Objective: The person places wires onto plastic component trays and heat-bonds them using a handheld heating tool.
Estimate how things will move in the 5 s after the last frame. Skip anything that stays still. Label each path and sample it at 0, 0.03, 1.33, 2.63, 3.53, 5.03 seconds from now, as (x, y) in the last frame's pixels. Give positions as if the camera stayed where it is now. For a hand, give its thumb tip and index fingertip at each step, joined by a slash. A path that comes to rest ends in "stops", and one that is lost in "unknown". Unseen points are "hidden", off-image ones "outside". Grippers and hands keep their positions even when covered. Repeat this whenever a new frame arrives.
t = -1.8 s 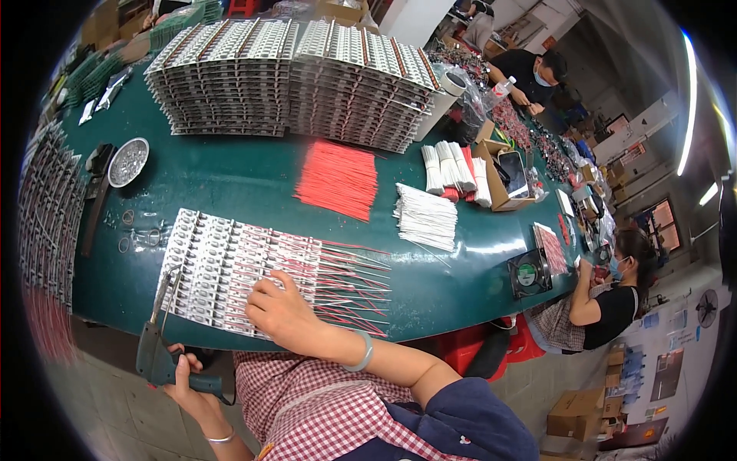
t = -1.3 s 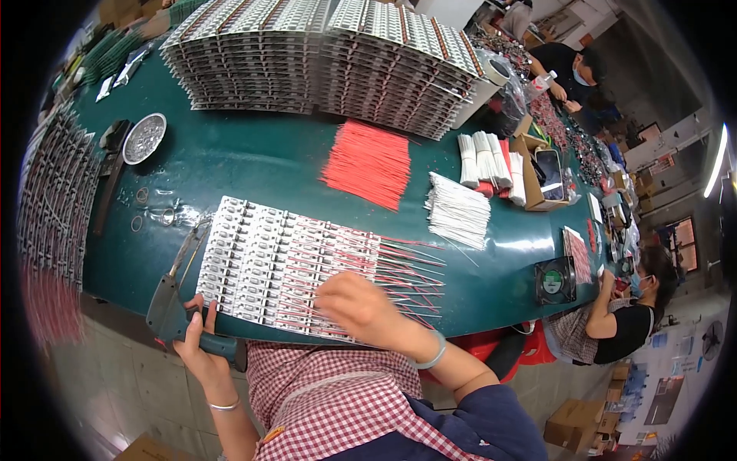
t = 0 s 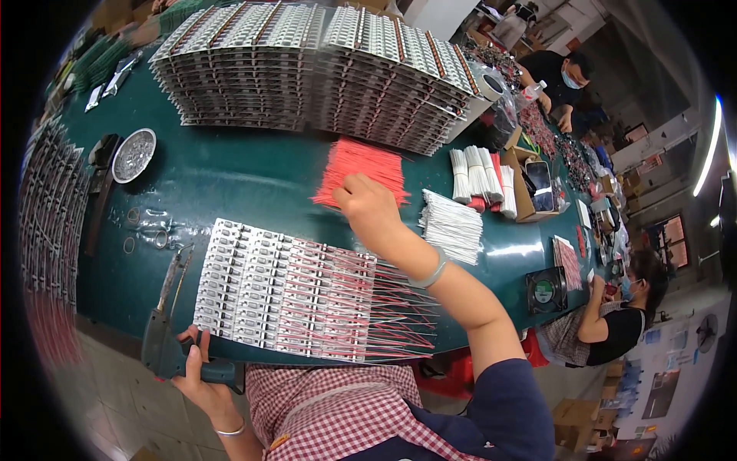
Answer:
dark green soldering gun: (162, 339) (162, 341) (215, 304) (211, 310) (222, 311) (216, 317)
small bunch of red wires: (357, 194) (354, 195) (298, 235) (298, 236) (294, 242) (294, 242)
left hand: (192, 348)/(176, 330) (191, 350)/(174, 332) (234, 322)/(220, 312) (232, 326)/(218, 316) (235, 327)/(224, 318) (235, 333)/(222, 324)
right hand: (343, 203)/(341, 199) (338, 204)/(336, 201) (282, 245)/(269, 233) (282, 247)/(268, 231) (279, 254)/(264, 238) (274, 252)/(266, 239)

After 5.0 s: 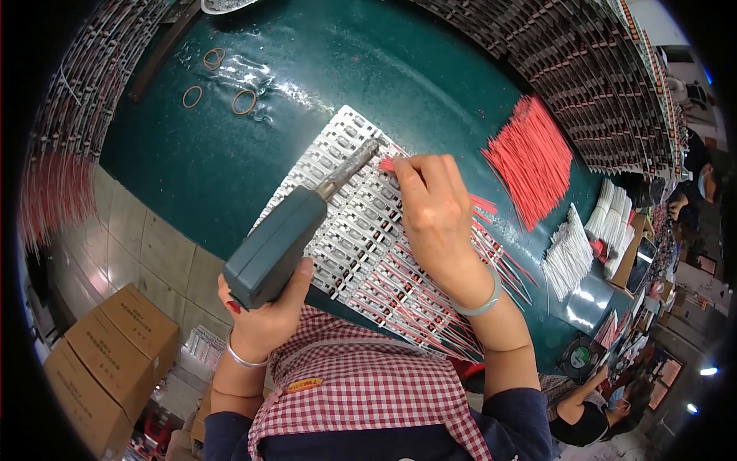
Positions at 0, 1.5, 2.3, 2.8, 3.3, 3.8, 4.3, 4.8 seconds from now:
dark green soldering gun: (288, 235) (283, 247) (288, 254) (279, 259) (272, 266) (284, 264) (261, 276) (273, 276)
small bunch of red wires: (436, 187) (428, 195) (422, 203) (420, 205) (416, 214) (413, 212) (411, 211) (407, 219)
left hand: (305, 266)/(293, 249) (302, 275)/(289, 258) (297, 281)/(288, 265) (295, 283)/(285, 268) (291, 289)/(278, 272) (294, 290)/(283, 274) (282, 300)/(270, 283) (284, 300)/(275, 284)
right hand: (403, 182)/(403, 163) (398, 196)/(394, 172) (393, 207)/(387, 180) (392, 203)/(387, 182) (387, 213)/(381, 188) (386, 214)/(379, 189) (385, 214)/(378, 190) (380, 216)/(370, 200)

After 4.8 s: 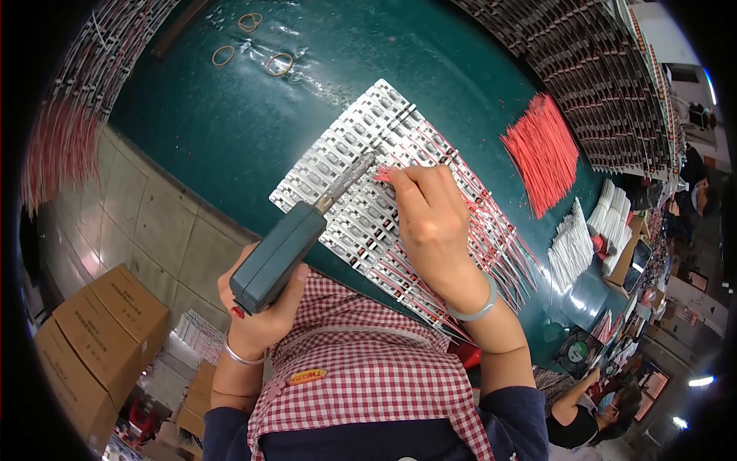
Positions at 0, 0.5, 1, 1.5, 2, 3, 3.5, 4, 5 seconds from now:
dark green soldering gun: (289, 244) (297, 242) (282, 249) (289, 250) (291, 249) (282, 259) (286, 258) (273, 266) (283, 266)
small bunch of red wires: (431, 194) (429, 195) (430, 195) (424, 203) (422, 203) (417, 210) (416, 210) (417, 212) (412, 218)
left hand: (299, 270)/(291, 252) (305, 267)/(296, 252) (297, 275)/(289, 255) (297, 276)/(291, 259) (299, 274)/(291, 259) (291, 284)/(283, 269) (293, 283)/(286, 268) (289, 288)/(278, 273) (289, 290)/(283, 277)
right hand: (403, 190)/(397, 172) (403, 191)/(395, 173) (400, 187)/(395, 171) (395, 197)/(388, 179) (392, 199)/(390, 177) (390, 207)/(381, 187) (386, 210)/(383, 184) (387, 210)/(382, 185) (383, 217)/(378, 195)

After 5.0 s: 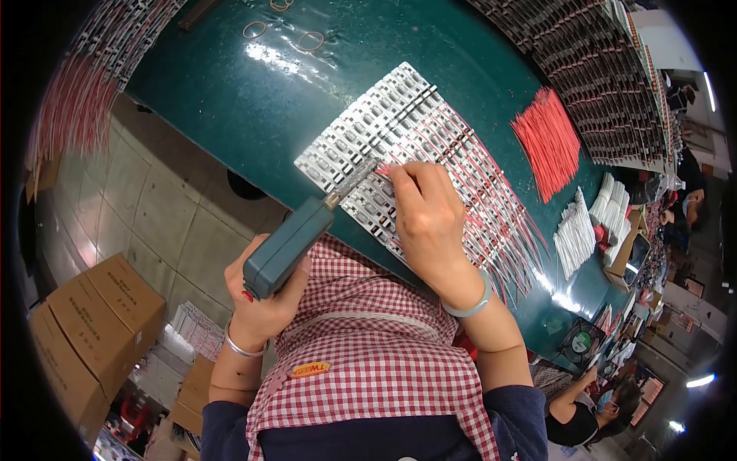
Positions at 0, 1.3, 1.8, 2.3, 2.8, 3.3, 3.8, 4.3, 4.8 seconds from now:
dark green soldering gun: (298, 236) (293, 246) (282, 251) (282, 254) (290, 251) (279, 253) (286, 256) (289, 257) (277, 262)
small bunch of red wires: (430, 191) (424, 199) (422, 199) (417, 205) stops
left hand: (303, 262)/(298, 247) (301, 269)/(291, 255) (296, 272)/(288, 258) (294, 276)/(286, 262) (297, 273)/(289, 260) (293, 274)/(285, 263) (294, 277)/(285, 265) (294, 280)/(287, 267) (291, 282)/(282, 268)
right hand: (401, 191)/(398, 168) (393, 195)/(389, 176) (394, 195)/(390, 176) (388, 200)/(381, 184) stops

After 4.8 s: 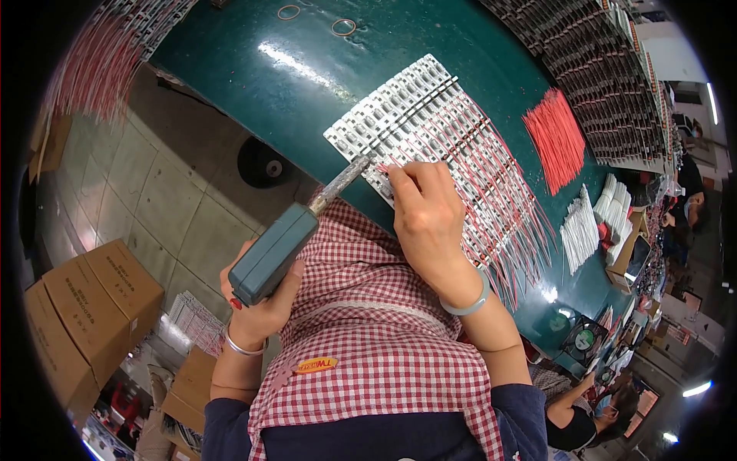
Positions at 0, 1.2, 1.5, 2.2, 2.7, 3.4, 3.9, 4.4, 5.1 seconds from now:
dark green soldering gun: (284, 243) (266, 243) (248, 230) (256, 198) (248, 185) (251, 156) (355, 132) (380, 135) (364, 139)
small bunch of white wires: hidden hidden hidden (578, 236) (599, 233) (556, 156) (490, 140) stops
left hand: (298, 266)/(289, 250) (291, 268)/(279, 242) (282, 253)/(265, 223) (286, 227)/(271, 194) (274, 215)/(259, 182) (293, 199)/(272, 150) (368, 168)/(357, 144) (383, 162)/(380, 143) (374, 169)/(368, 148)
right hand: (400, 188)/(395, 168) (397, 194)/(393, 175) (497, 164)/(500, 154) (569, 229)/(575, 222) (588, 220)/(589, 213) (522, 150)/(521, 139) (466, 132)/(464, 110) stops

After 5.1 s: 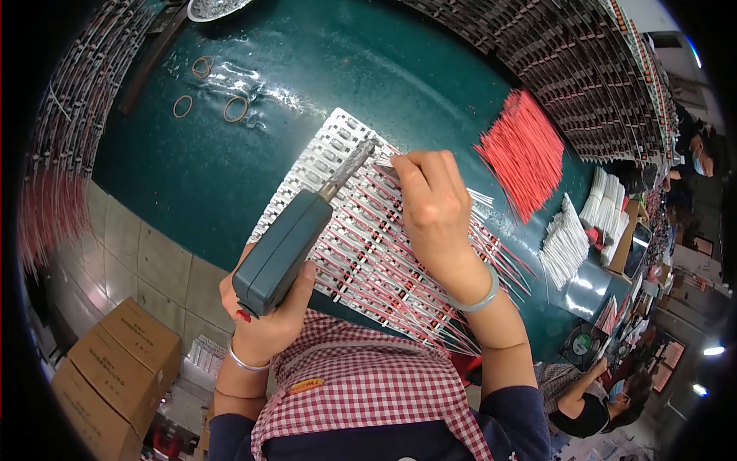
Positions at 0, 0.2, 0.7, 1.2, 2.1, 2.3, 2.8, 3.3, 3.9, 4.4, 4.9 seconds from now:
dark green soldering gun: (291, 240) (294, 245) (300, 245) (286, 253) (295, 260) (294, 262) (278, 271) (288, 270) (282, 273) (278, 277) (285, 278)
small bunch of white wires: (434, 183) (429, 188) (428, 189) (429, 191) (420, 198) (420, 198) (413, 207) (414, 207) (415, 205) (411, 213) (410, 210)
left hand: (307, 265)/(296, 249) (306, 269)/(296, 253) (306, 271)/(299, 255) (301, 275)/(292, 259) (300, 281)/(291, 270) (301, 285)/(292, 272) (293, 294)/(280, 274) (297, 293)/(288, 279) (293, 296)/(284, 280) (291, 300)/(280, 282) (293, 301)/(284, 286)
right hand: (407, 185)/(401, 158) (402, 192)/(398, 165) (398, 193)/(393, 167) (396, 193)/(394, 169) (395, 199)/(382, 175) (395, 200)/(382, 176) (390, 215)/(380, 185) (387, 212)/(380, 185) (386, 209)/(379, 186) (383, 219)/(377, 194) (384, 216)/(372, 195)

